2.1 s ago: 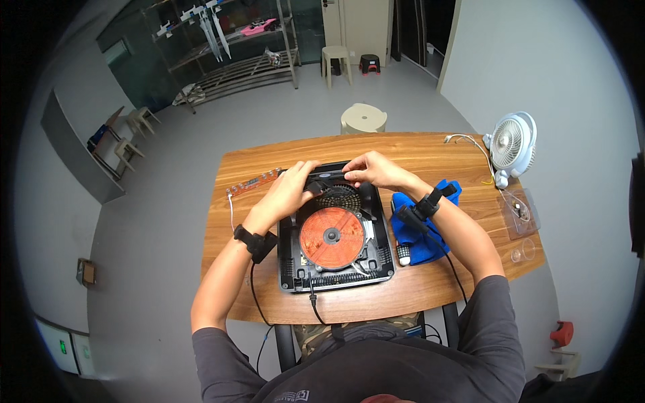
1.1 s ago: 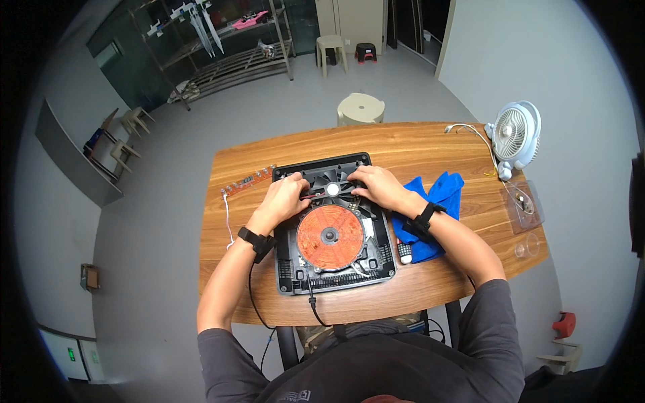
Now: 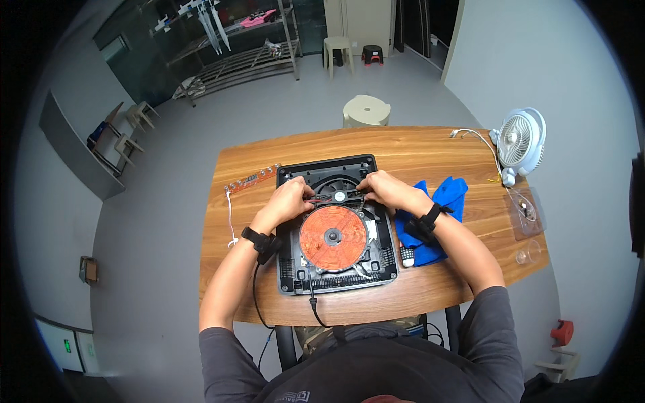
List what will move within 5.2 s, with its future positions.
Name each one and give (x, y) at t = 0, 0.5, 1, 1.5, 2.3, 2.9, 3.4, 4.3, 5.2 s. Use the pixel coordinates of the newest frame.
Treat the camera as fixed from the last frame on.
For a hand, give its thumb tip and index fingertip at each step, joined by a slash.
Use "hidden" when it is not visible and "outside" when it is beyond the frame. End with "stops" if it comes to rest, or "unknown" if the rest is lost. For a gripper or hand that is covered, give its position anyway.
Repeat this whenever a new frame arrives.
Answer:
left hand: (311, 207)/(311, 195) (309, 209)/(309, 195) (298, 206)/(299, 199) (293, 210)/(293, 204) (287, 230)/(290, 222) (289, 230)/(291, 219) (291, 230)/(288, 220) (289, 226)/(287, 222) (293, 267)/(294, 263)

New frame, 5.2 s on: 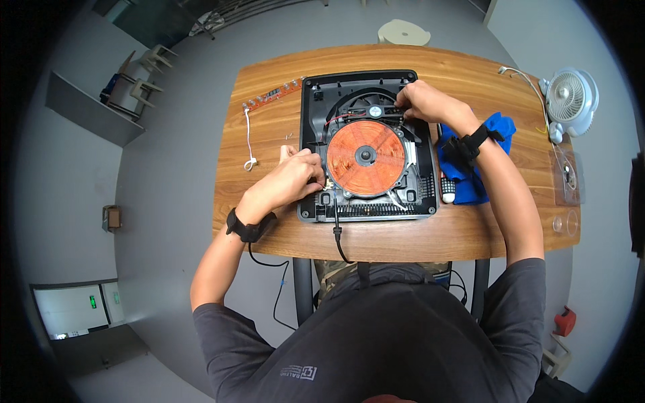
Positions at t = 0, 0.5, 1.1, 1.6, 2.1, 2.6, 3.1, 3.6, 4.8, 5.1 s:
blue cloth: (475, 163) (475, 163) (475, 163) (475, 163) (475, 163) (475, 163) (477, 167) (489, 155) (493, 162) (493, 162)
stars-and-stripes screwdriver: (445, 177) (445, 177) (445, 177) (445, 177) (445, 177) (445, 177) (445, 177) (445, 177) (463, 148) (454, 131)
left hand: (317, 191)/(318, 185) (321, 180)/(319, 177) (323, 173)/(318, 172) (326, 175)/(320, 172) (325, 175)/(318, 172) (321, 174)/(317, 170) (313, 174)/(309, 174) (301, 173)/(298, 173) (284, 138)/(286, 131) (289, 137)/(291, 132)
right hand: (408, 115)/(399, 103) (409, 115)/(400, 103) (410, 114)/(400, 103) (410, 116)/(401, 103) (408, 117)/(399, 104) (404, 116)/(390, 103) (447, 158)/(448, 147) (471, 168)/(469, 163) (477, 150)/(467, 144) (469, 141)/(452, 122)

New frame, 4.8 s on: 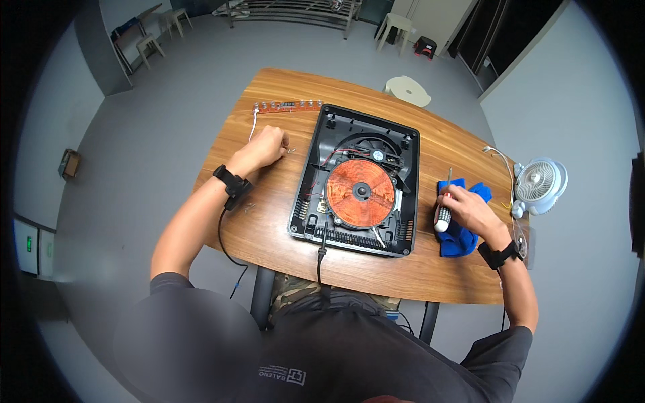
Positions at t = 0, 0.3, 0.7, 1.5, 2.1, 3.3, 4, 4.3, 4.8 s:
stars-and-stripes screwdriver: (444, 206) (446, 190) (433, 177) (431, 149) (427, 154) (448, 142) (436, 144) (438, 144) (431, 145)
small metal screw: (288, 150) (297, 153) (309, 158) (344, 172) (347, 177) hidden hidden hidden hidden
left hand: (282, 151)/(285, 145) (286, 151)/(288, 147) (285, 147)/(282, 148) (346, 172)/(348, 166) (350, 179)/(351, 171) (362, 181)/(365, 157) (361, 183)/(363, 158) unknown
right hand: (451, 210)/(445, 203) (449, 201)/(442, 183) (431, 187)/(426, 169) (408, 152)/(427, 116) (406, 158)/(425, 122) (435, 132)/(448, 123) (422, 138)/(434, 124) (423, 137)/(432, 124) (416, 118)/(432, 125)

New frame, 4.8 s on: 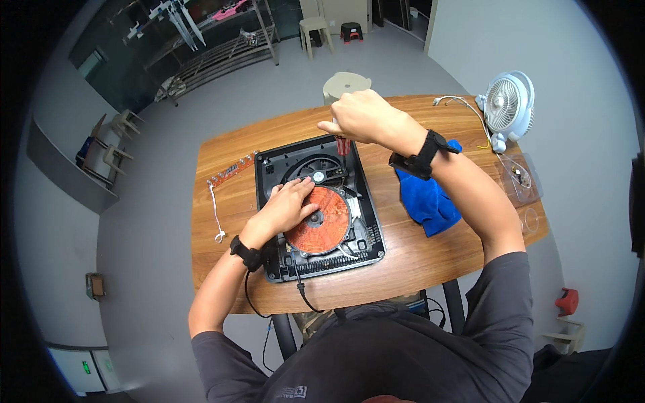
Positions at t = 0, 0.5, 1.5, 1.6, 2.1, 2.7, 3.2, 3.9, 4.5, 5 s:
right hand: (325, 128)/(349, 122) (330, 126)/(346, 118) (341, 120)/(351, 104) (336, 122)/(354, 111) (330, 127)/(351, 117) (328, 126)/(348, 116) (330, 128)/(347, 118) (333, 125)/(353, 115) (340, 135)/(346, 122) (338, 131)/(349, 121)

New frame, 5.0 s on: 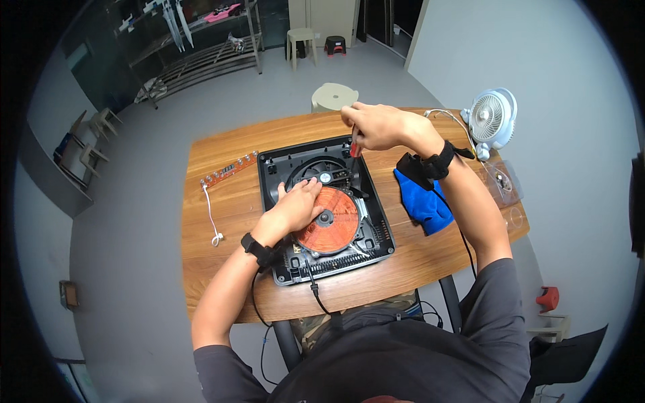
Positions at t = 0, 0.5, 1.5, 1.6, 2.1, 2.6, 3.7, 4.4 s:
right hand: (351, 132)/(361, 124) (348, 129)/(352, 125) (346, 127)/(360, 127) (345, 129)/(359, 125) (350, 135)/(357, 129) (353, 143)/(364, 134) (353, 140)/(365, 133) (351, 141)/(361, 141)

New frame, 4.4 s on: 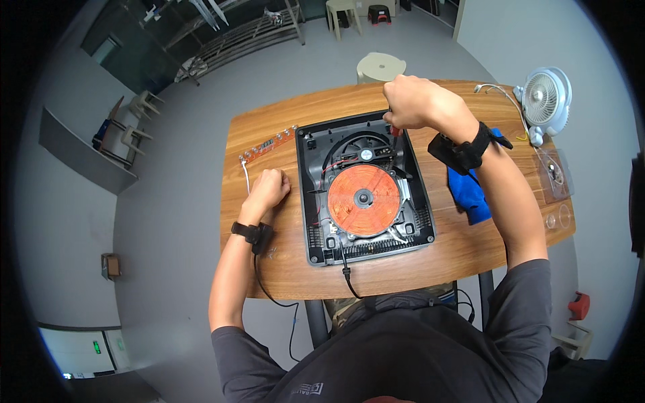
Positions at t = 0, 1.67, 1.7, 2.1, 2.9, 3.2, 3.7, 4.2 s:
stars-and-stripes screwdriver: (395, 130) (347, 115) (347, 116) (349, 113) (358, 115) (351, 120) (341, 128) (339, 133)
left hand: (285, 182)/(283, 183) (298, 150)/(302, 144) (298, 151)/(302, 144) (297, 148)/(300, 143) (331, 187)/(327, 165) (342, 192)/(336, 170) stops
right hand: (394, 116)/(405, 116) (367, 99)/(367, 91) (367, 99)/(367, 91) (368, 96)/(368, 88) (368, 103)/(374, 92) (357, 116)/(363, 99) (346, 128)/(354, 107) (342, 133)/(349, 112)

